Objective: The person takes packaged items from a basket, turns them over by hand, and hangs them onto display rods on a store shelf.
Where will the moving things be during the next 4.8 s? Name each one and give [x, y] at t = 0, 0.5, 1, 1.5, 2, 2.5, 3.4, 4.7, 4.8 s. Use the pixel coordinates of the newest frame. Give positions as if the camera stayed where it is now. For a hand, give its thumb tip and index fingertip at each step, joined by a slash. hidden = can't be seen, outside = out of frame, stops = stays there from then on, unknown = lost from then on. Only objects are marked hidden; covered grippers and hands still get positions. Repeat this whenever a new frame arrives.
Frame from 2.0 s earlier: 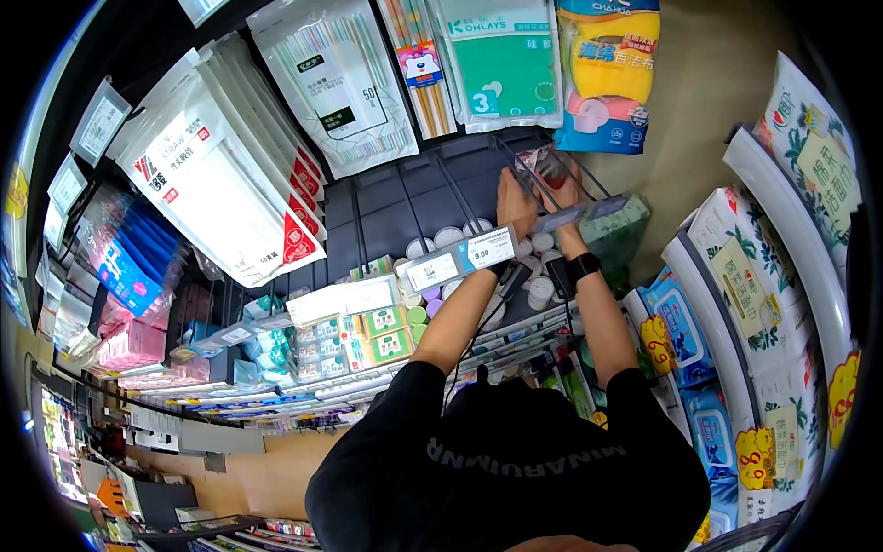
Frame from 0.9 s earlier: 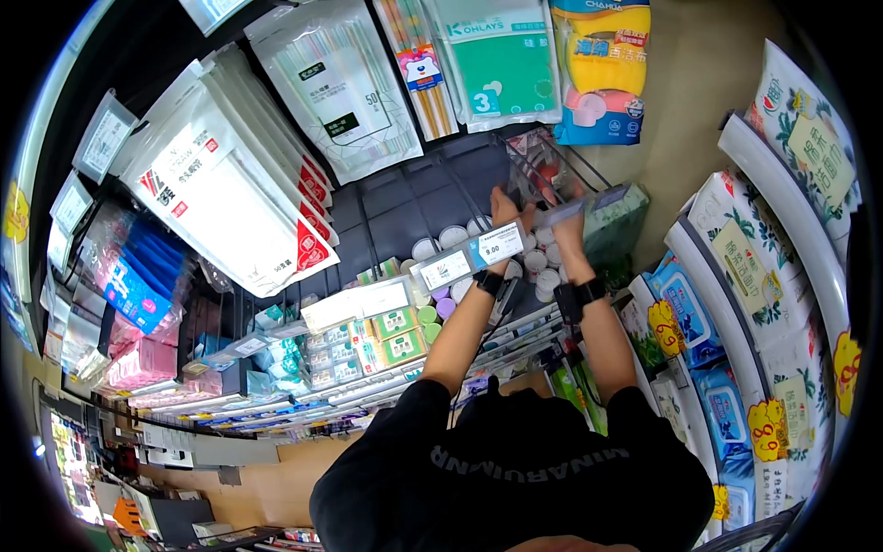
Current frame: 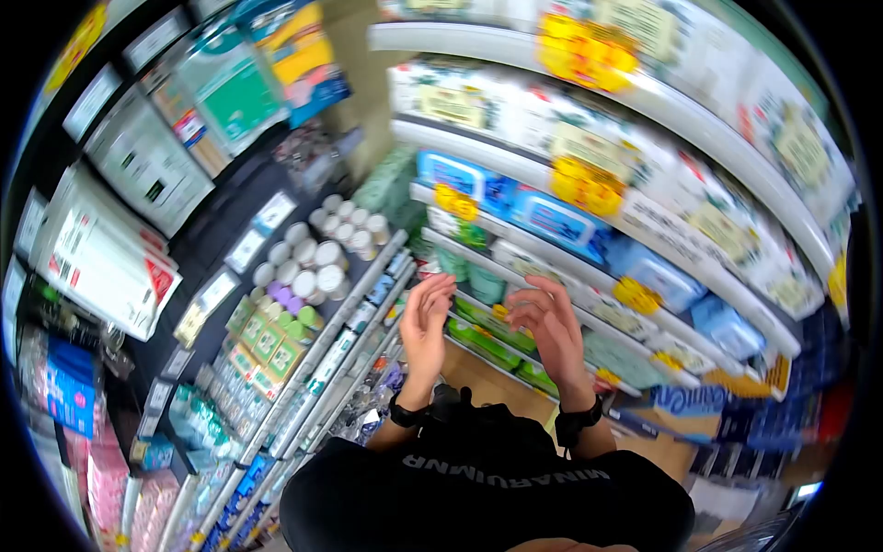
white and blue suction hook pack: hidden hidden [765, 344] [765, 344] [765, 344] [765, 344] [771, 336] [783, 396] [782, 398]
left hand: [443, 295]/[443, 276] [654, 411]/[662, 398] [729, 462]/[736, 453] [774, 413]/[778, 402] [781, 394]/[783, 383] [779, 392]/[780, 381] [776, 393]/[774, 383] [781, 395]/[775, 380] [779, 400]/[772, 385]
right hand: [548, 310]/[530, 279] [697, 453]/[706, 423] [737, 507]/[748, 488] [787, 453]/[793, 438] [792, 412]/[794, 399] [779, 370]/[779, 360] [776, 356]/[775, 350] [803, 382]/[803, 379] [804, 381]/[802, 378]

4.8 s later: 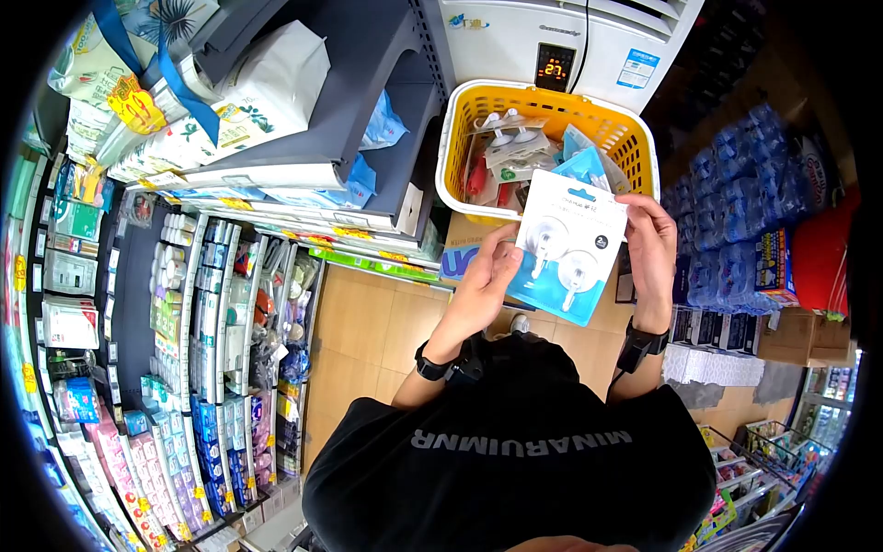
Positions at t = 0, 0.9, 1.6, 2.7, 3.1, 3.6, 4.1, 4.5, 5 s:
white and blue suction hook pack: [567, 247] [508, 252] [512, 256] [502, 236] [500, 241] [492, 246] [488, 251] [504, 262] [498, 281]
left hand: [520, 254]/[513, 227] [462, 263]/[470, 244] [471, 290]/[480, 258] [448, 243]/[477, 243] [447, 246]/[475, 253] [440, 254]/[467, 258] [437, 258]/[462, 262] [445, 265]/[467, 253] [462, 280]/[469, 248]
right hand: [631, 206]/[618, 201] [550, 261]/[543, 241] [540, 275]/[544, 251] [538, 281]/[551, 254] [537, 283]/[548, 257] [528, 289]/[539, 261] [524, 293]/[534, 264] [535, 298]/[543, 266] [501, 314]/[506, 294]

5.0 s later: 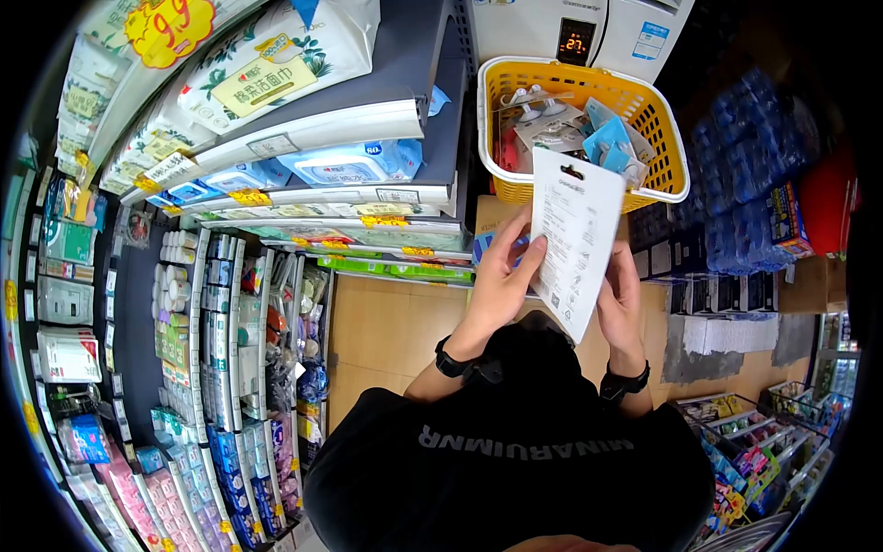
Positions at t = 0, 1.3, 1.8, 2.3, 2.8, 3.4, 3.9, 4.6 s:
white and blue suction hook pack: [575, 240] [473, 442] [352, 454] [234, 417] [198, 364] [159, 297] [150, 278] [135, 257]
left hand: [542, 241]/[540, 209] [456, 449]/[472, 416] [361, 462]/[354, 440] [241, 427]/[236, 408] [203, 371]/[205, 359] [156, 304]/[158, 299] [148, 290]/[150, 288] [133, 268]/[136, 266]
right hand: [590, 271]/[590, 249] [538, 424]/[520, 380] [415, 435]/[383, 401] [284, 406]/[258, 374] [238, 359]/[221, 329] [190, 292]/[180, 268] [173, 273]/[166, 255] [155, 253]/[150, 237]

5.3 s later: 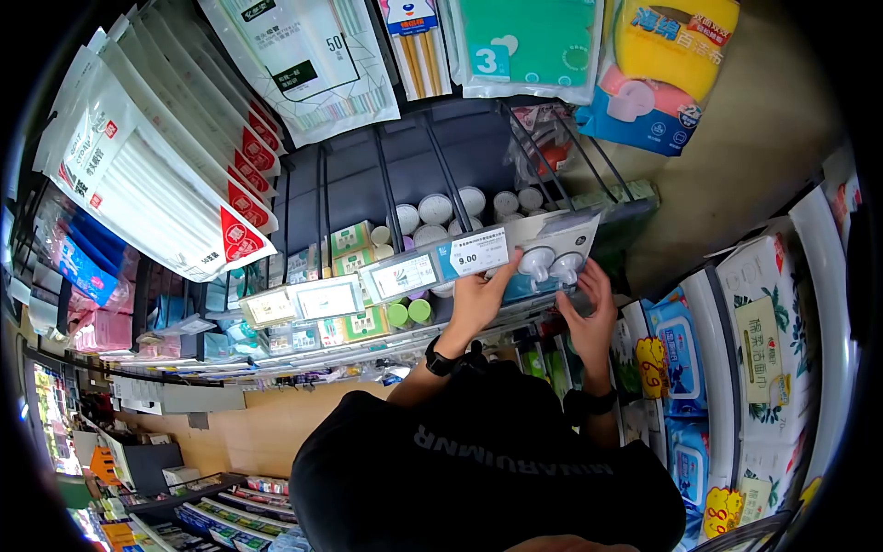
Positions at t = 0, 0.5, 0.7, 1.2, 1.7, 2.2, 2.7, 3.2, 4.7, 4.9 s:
white and blue suction hook pack: [549, 254] [540, 231] [536, 218] [517, 185] [508, 160] [508, 144] stops
left hand: [517, 260]/[515, 247] [506, 237]/[501, 228] [504, 239]/[491, 210] [493, 245]/[472, 205] [471, 256]/[460, 225] [471, 279]/[465, 261] [470, 359]/[469, 331] [469, 472]/[474, 448] outside outside

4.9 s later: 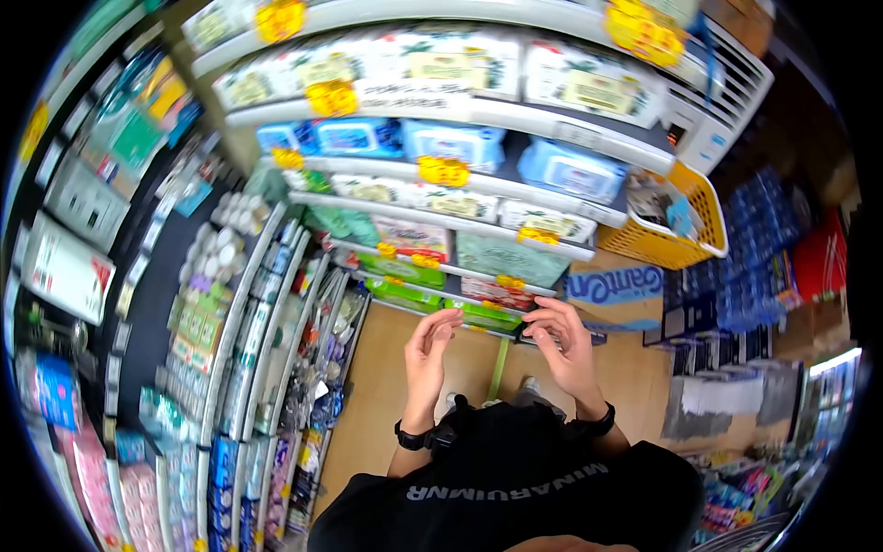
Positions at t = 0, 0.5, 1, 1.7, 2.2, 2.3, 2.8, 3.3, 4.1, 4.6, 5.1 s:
white and blue suction hook pack: hidden hidden [698, 225] [698, 225] [691, 223] [691, 224] [699, 219] [713, 192] [707, 203] stops
left hand: [448, 325]/[456, 312] [632, 311]/[635, 304] [696, 305]/[697, 298] [696, 201]/[691, 201] [687, 221]/[683, 217] [686, 223]/[682, 220] [691, 205]/[688, 202] [688, 193]/[686, 191] [682, 215]/[680, 211] [683, 215]/[680, 216] [693, 222]/[690, 218]
right hand: [537, 332]/[538, 302] [687, 336]/[691, 316] [739, 326]/[739, 314] [722, 230]/[720, 223] [711, 229]/[707, 223] [714, 230]/[711, 224] [724, 228]/[722, 222] [722, 221]/[725, 212] [714, 230]/[727, 211] [715, 231]/[726, 212] [713, 225]/[714, 214]

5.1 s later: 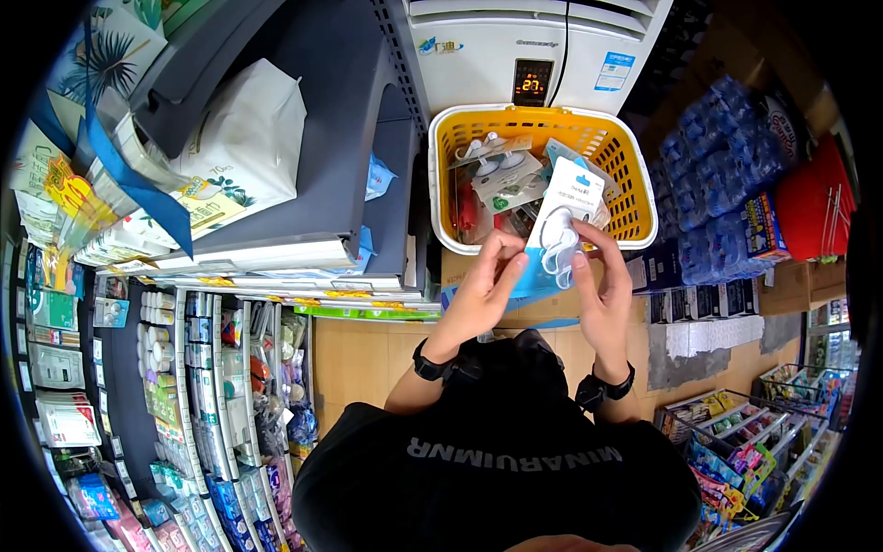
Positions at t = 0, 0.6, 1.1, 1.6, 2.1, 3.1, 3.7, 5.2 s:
white and blue suction hook pack: [559, 229] [558, 246] [554, 238] [559, 235] [558, 236] [557, 238] [544, 247] [436, 460]
left hand: [526, 262]/[523, 253] [529, 255]/[519, 223] [507, 245]/[505, 234] [506, 247]/[504, 239] [500, 244]/[508, 240] [506, 247]/[524, 239] [540, 282]/[539, 246] [420, 466]/[420, 452]
right hand: [572, 258]/[579, 232] [584, 254]/[589, 228] [609, 247]/[599, 226] [607, 247]/[602, 228] [602, 252]/[602, 227] [580, 264]/[603, 218] [547, 290]/[553, 251] [499, 441]/[491, 412]

